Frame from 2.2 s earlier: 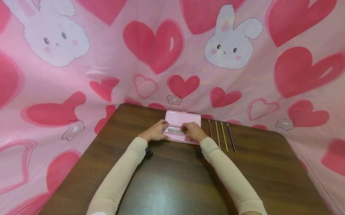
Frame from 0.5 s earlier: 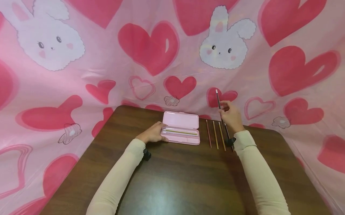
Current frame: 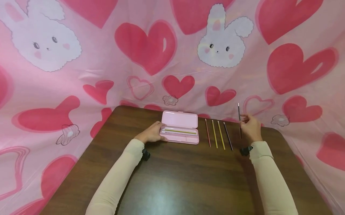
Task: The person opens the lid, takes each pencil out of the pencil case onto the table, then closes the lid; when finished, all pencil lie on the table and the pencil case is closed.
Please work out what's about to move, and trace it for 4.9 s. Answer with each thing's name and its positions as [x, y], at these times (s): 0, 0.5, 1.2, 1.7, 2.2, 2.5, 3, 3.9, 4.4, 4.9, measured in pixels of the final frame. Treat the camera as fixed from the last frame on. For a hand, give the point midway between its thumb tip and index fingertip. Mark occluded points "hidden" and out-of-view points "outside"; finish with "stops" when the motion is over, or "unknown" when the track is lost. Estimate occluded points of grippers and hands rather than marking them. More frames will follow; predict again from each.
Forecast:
black pencil: [239, 121] [235, 135] [233, 137] stops
right hand: [242, 119] [237, 134] [239, 125] [226, 111] [195, 115] [181, 124] [177, 130] [177, 133] [177, 134] [183, 127]

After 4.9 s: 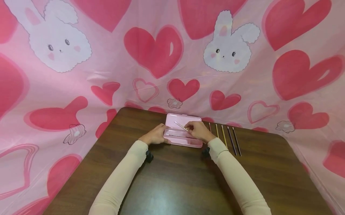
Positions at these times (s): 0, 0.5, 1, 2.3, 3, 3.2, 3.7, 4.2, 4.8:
yellow pencil: [187, 130] [220, 117] [247, 128] [244, 141] stops
right hand: [187, 130] [220, 113] [247, 122] [243, 130] [197, 120] [187, 128] [184, 136] stops

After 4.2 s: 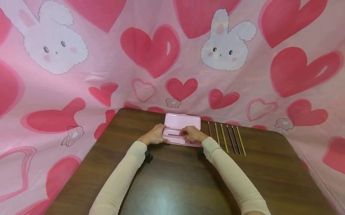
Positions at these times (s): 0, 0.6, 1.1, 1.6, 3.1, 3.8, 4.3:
red pencil: [181, 136] [182, 135] [198, 120] [231, 113] [247, 141] stops
right hand: [182, 137] [183, 136] [197, 118] [232, 111] [252, 129] [213, 112] [181, 125]

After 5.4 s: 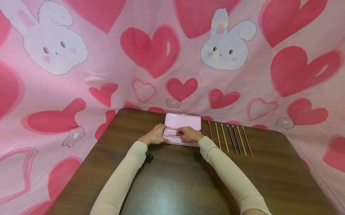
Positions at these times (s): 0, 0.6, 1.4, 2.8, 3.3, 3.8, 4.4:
dark blue pencil: [181, 131] [184, 127] [237, 120] [252, 141] stops
right hand: [179, 137] [182, 126] [236, 112] [254, 137] [250, 126] [212, 117] [201, 118]

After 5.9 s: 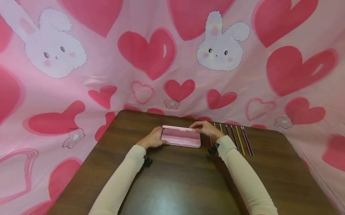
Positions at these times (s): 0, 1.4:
left hand: [168, 137] [175, 138]
right hand: [191, 129] [189, 140]

